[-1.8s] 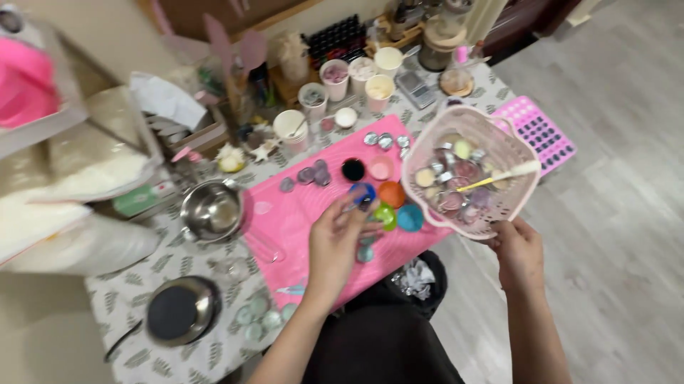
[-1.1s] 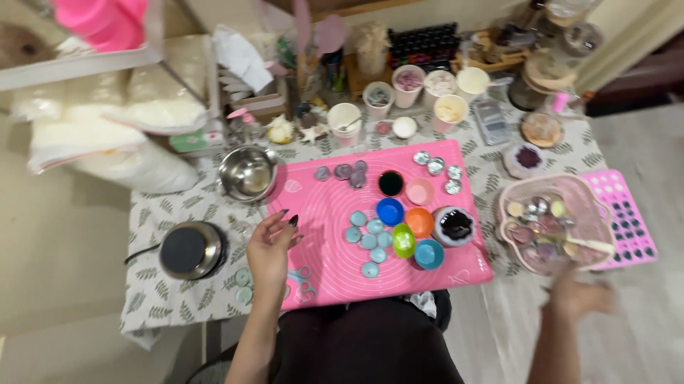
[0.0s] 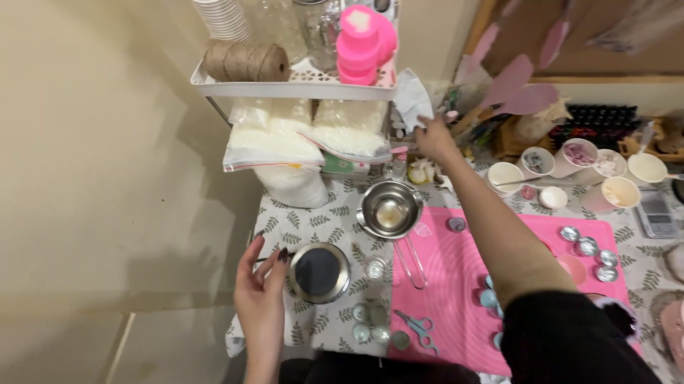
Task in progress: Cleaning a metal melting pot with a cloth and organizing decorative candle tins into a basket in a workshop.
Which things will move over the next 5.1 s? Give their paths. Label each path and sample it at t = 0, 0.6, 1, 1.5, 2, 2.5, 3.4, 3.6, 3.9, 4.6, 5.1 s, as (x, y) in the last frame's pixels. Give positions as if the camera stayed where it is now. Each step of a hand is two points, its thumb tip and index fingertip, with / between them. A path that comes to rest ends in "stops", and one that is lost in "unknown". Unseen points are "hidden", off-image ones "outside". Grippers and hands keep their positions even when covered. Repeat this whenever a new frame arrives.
white paper tissue: (411, 100) (414, 132) (407, 325) (412, 342) (366, 281) (396, 259) (363, 251) (367, 265) (370, 271) (376, 278) (377, 272)
metal spoon: (520, 181) (520, 181) (520, 181) (520, 181) (525, 171) (421, 259) (373, 266) (377, 265) (379, 265) hidden hidden
left hand: (282, 260)/(261, 241) (289, 274)/(273, 246) (390, 320)/(396, 303) (394, 332)/(394, 329) (351, 291)/(354, 278) (367, 269)/(382, 254) (373, 272)/(380, 271) (376, 295)/(384, 288) (381, 292)/(358, 264) (380, 289)/(374, 262) (384, 286)/(370, 261)
right hand: (418, 131)/(420, 119) (421, 172)/(423, 174) (424, 305)/(427, 309) (519, 202)/(529, 191) (558, 173)/(546, 178) (462, 258)/(448, 254) (391, 278)/(384, 267) (381, 266)/(375, 260) (385, 264)/(381, 261) (385, 276)/(378, 269) (390, 277)/(381, 269)

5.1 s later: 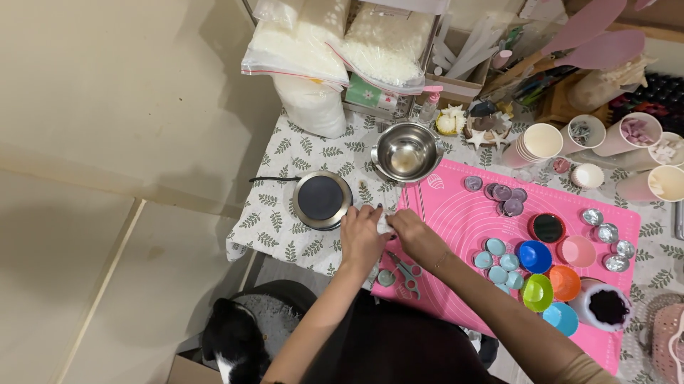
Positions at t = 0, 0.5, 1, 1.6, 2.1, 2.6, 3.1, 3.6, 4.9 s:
white paper tissue: (385, 223) (390, 230) (334, 269) (311, 259) (317, 258) (316, 259) (311, 257) (330, 255) (326, 258)
metal spoon: hidden (401, 228) (343, 264) (320, 255) (321, 254) (322, 254) (331, 252) (340, 251) (336, 258)
small clear glass cup: (384, 223) (388, 231) (334, 269) (314, 258) (317, 258) stops
left hand: (390, 238)/(381, 211) (393, 244)/(383, 217) (345, 277)/(325, 252) (320, 271)/(304, 246) (322, 269)/(310, 245) stops
right hand: (398, 231)/(390, 221) (410, 231)/(403, 226) (352, 265)/(345, 260) (331, 264)/(324, 256) (327, 258)/(322, 251) (327, 260)/(322, 254) (326, 280)/(311, 271) (344, 251)/(341, 250) (343, 255)/(341, 259)

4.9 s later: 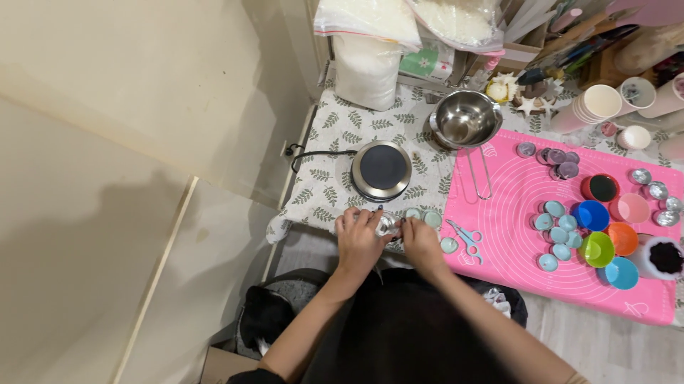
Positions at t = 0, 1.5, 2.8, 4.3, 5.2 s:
white paper tissue: (386, 225) (391, 234) stops
metal spoon: (397, 225) (399, 234) (398, 235) (403, 242) (405, 238)
left hand: (391, 236)/(380, 209) (389, 240)/(388, 212) (389, 248)/(392, 220) stops
right hand: (405, 221)/(401, 227) (414, 250)/(402, 239) (421, 256)/(399, 242) (415, 259)/(402, 244) (418, 235)/(407, 237)

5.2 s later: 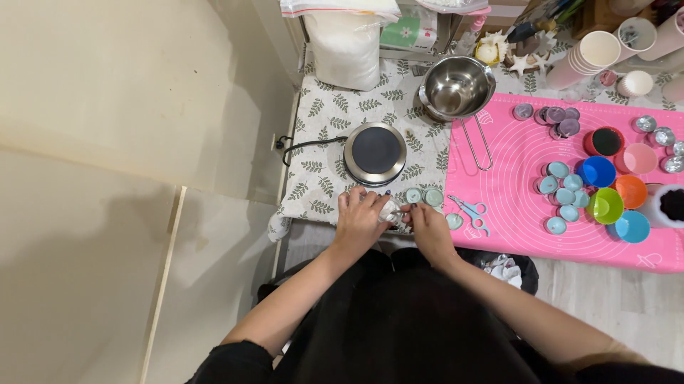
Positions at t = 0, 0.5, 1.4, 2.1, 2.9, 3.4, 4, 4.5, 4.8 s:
white paper tissue: (389, 212) (390, 213) (560, 257) outside hidden hidden hidden hidden hidden
metal spoon: (402, 212) (414, 219) (552, 288) (578, 343) (566, 202) (540, 196) (671, 125) (575, 84) (568, 78)
small clear glass cup: (388, 213) (387, 215) (367, 217) stops
left hand: (389, 225)/(388, 196) (391, 229)/(381, 183) (486, 224)/(483, 202) (650, 288)/(655, 263) (492, 197)/(484, 177) (466, 172)/(460, 146) (554, 143)/(536, 111) (613, 133)/(596, 103) (575, 153)/(555, 127)
right hand: (415, 207)/(404, 211) (436, 218)/(420, 218) (588, 310)/(570, 295) (613, 369)/(598, 358) (592, 246)/(589, 226) (536, 216)/(526, 203) outside (626, 72)/(620, 73) (666, 98)/(675, 87)

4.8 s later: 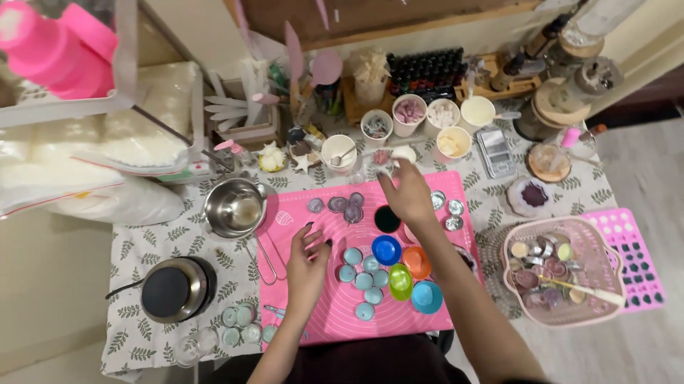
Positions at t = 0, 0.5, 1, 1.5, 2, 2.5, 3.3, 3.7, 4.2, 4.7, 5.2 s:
pink plastic basket: (562, 270) (562, 270) (562, 270) (562, 270) (562, 270) (562, 270) (562, 270) (577, 274) (436, 314) (297, 329) (280, 337)
bunch of light blue candle tins: (353, 269) (353, 265) (353, 260) (335, 266) (317, 272) (316, 267) (558, 260) (582, 265) hidden hidden hidden
bunch of light blue candle tins: (369, 303) (369, 303) (358, 287) (356, 272) (352, 271) (432, 259) (539, 300) (539, 300) hidden hidden hidden
left hand: (327, 246)/(310, 223) (347, 290)/(351, 242) (345, 284)/(352, 247) (322, 290)/(319, 257) (316, 292)/(318, 264) (322, 279)/(318, 257) (557, 275)/(564, 244) (559, 265)/(567, 240) (366, 325)/(366, 306) (244, 354)/(254, 353) (222, 360)/(230, 362)
right hand: (380, 176)/(392, 160) (358, 327)/(373, 301) (348, 303)/(370, 276) (332, 288)/(356, 265) (338, 286)/(349, 266) (427, 265)/(441, 255) (578, 306)/(606, 319) (572, 313)/(561, 308) (490, 339)/(484, 338) (359, 292)/(361, 272) (355, 291)/(352, 266)

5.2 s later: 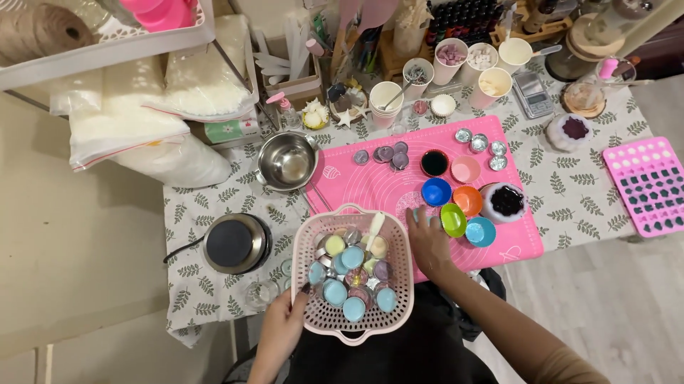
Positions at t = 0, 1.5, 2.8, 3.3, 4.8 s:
pink plastic basket: (353, 274) (382, 250) (387, 250) (391, 251) (381, 244)
bunch of purple candle tins: (392, 156) (388, 154) (364, 166) (386, 173) hidden
purple candle tin: (361, 157) (361, 157) (361, 157) (361, 157) (346, 160)
left hand: (305, 293)/(309, 297) (341, 272)/(344, 271) (349, 270)/(354, 270) (353, 269)/(358, 265) (349, 268)/(354, 264)
right hand: (414, 234)/(411, 209) (386, 167)/(394, 134) (358, 164)/(360, 151) (370, 158)/(371, 142) (347, 162)/(343, 150)

